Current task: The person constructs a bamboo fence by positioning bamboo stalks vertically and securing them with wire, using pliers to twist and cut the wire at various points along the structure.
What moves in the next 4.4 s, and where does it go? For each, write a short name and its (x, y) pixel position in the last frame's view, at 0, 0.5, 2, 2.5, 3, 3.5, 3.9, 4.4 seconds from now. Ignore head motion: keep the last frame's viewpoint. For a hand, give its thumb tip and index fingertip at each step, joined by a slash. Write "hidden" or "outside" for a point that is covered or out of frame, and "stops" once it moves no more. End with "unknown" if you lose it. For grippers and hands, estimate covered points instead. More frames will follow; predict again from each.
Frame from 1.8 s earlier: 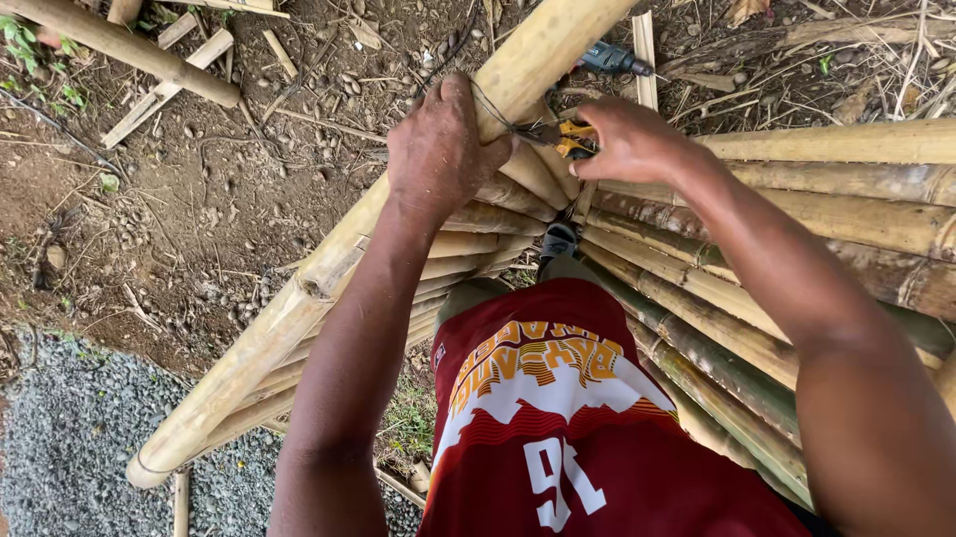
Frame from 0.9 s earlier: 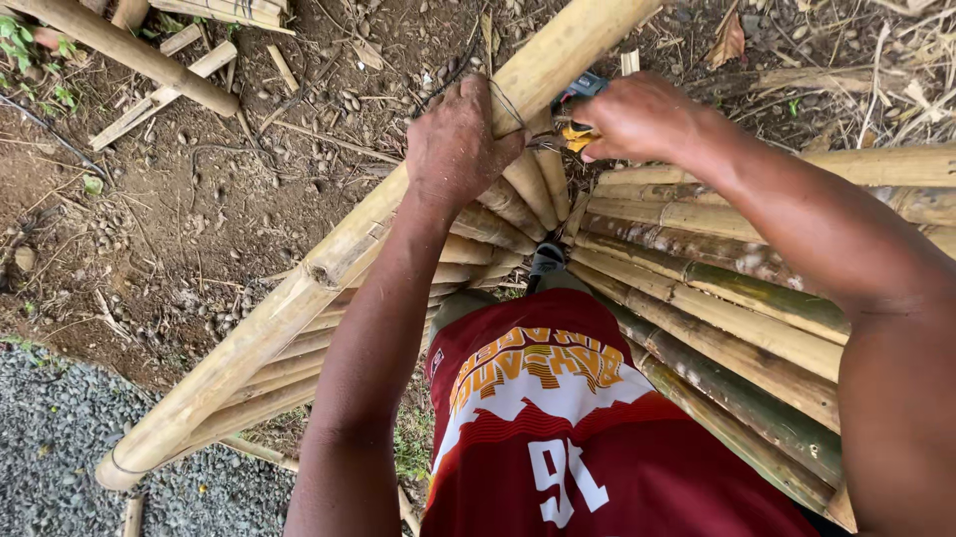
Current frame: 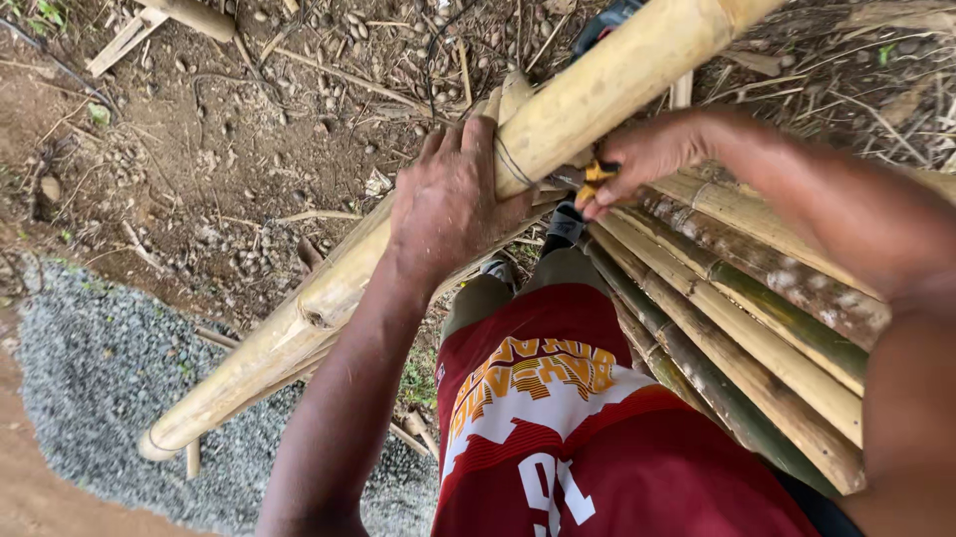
yellow and black pliers: (592, 180) (542, 237) (557, 219) (542, 232) (565, 174) (529, 199) (543, 192) (568, 179)
left hand: (531, 193)/(483, 127) (528, 201)/(490, 122) (531, 167)/(505, 133) (546, 168)/(494, 84) (536, 181)/(484, 96) (536, 195)/(494, 127) (535, 203)/(490, 138) (561, 205)/(550, 198)
right hand: (595, 209)/(592, 211) (549, 244)/(514, 250) (539, 195)/(556, 207) (528, 202)/(529, 210) (548, 193)/(564, 174) (516, 194)/(527, 183) (528, 189)/(551, 173) (542, 198)/(571, 146)

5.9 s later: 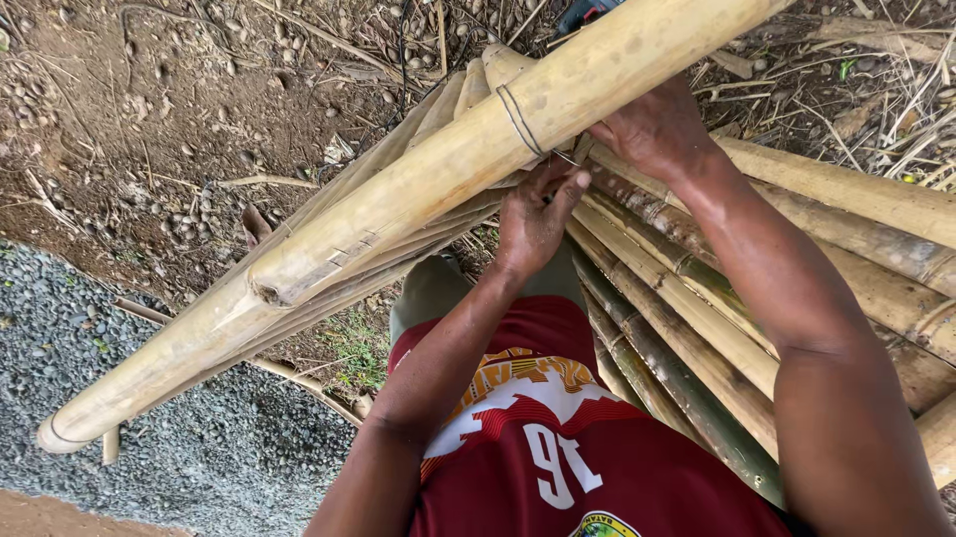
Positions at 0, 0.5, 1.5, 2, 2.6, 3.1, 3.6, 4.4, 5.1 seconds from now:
yellow and black pliers: hidden hidden (612, 111) (626, 111) (599, 133) (617, 170) (621, 243) (633, 103) (595, 133)
left hand: (583, 179)/(571, 167) (551, 161)/(582, 151) (577, 143)/(600, 145) (592, 135)/(607, 126) (600, 116)/(625, 113) (525, 189)/(474, 122) (509, 175)/(476, 102) (534, 138)/(495, 73) (529, 123)/(488, 78)
right hand: (583, 98)/(583, 108) (595, 92)/(576, 80) (627, 94)/(623, 76) (646, 94)/(653, 96) (652, 132)/(636, 123) (633, 182)/(642, 151) (642, 269)/(611, 240) (635, 131)/(648, 86) (640, 142)/(628, 139)

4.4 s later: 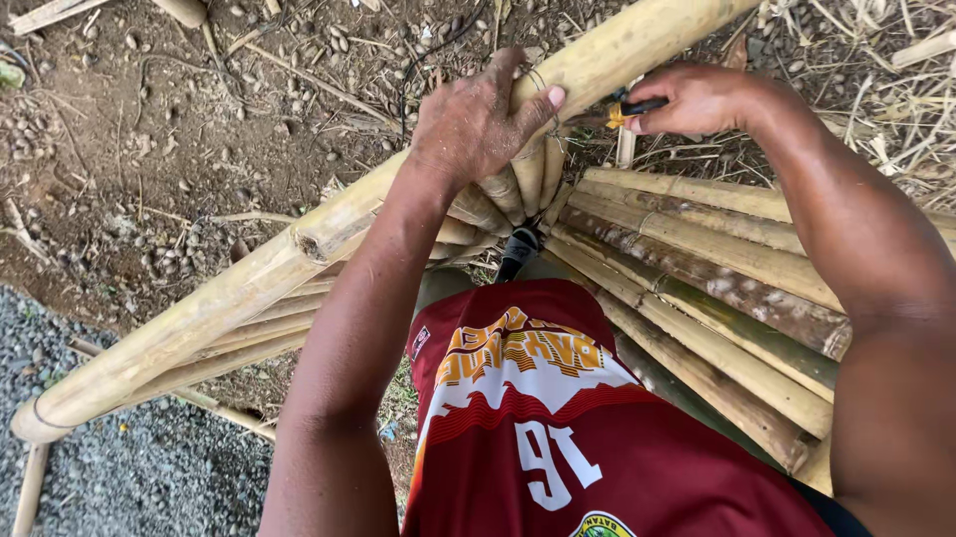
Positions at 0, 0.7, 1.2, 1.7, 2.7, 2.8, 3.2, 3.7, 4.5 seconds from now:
yellow and black pliers: (621, 112) (596, 123) (577, 127) (567, 148) (551, 181) (548, 185) (567, 156) (552, 177) (536, 185)
left hand: (561, 96)/(525, 59) (559, 82)/(520, 62) (554, 84)/(524, 67) (562, 82)/(540, 74) (554, 87)/(525, 51) (556, 90)/(528, 45) (549, 89)/(522, 48) (527, 206)/(541, 204) (510, 181)/(523, 197)
right hand: (626, 130)/(632, 103) (633, 128)/(623, 127) (608, 155)/(612, 136) (593, 147)/(598, 145) (545, 213)/(571, 166) (542, 215)/(566, 168) (590, 186)/(591, 162) (536, 195)/(580, 168) (545, 181)/(523, 191)

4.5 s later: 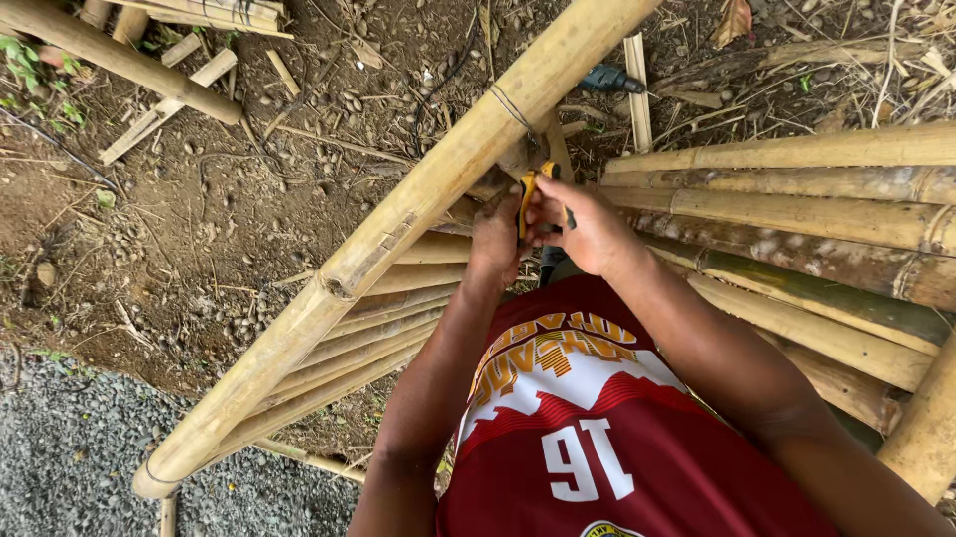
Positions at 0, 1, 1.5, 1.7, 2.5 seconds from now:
yellow and black pliers: (539, 185) (550, 182) (533, 183) (536, 191) (532, 167)
left hand: (516, 187)/(532, 200) (534, 136)/(495, 97) (540, 141)/(497, 94) (533, 139)/(492, 89) (506, 116)/(485, 104)
right hand: (546, 179)/(529, 194) (532, 213)/(538, 202) (520, 200)/(524, 198) (522, 184)/(514, 195) (514, 158)/(509, 187)

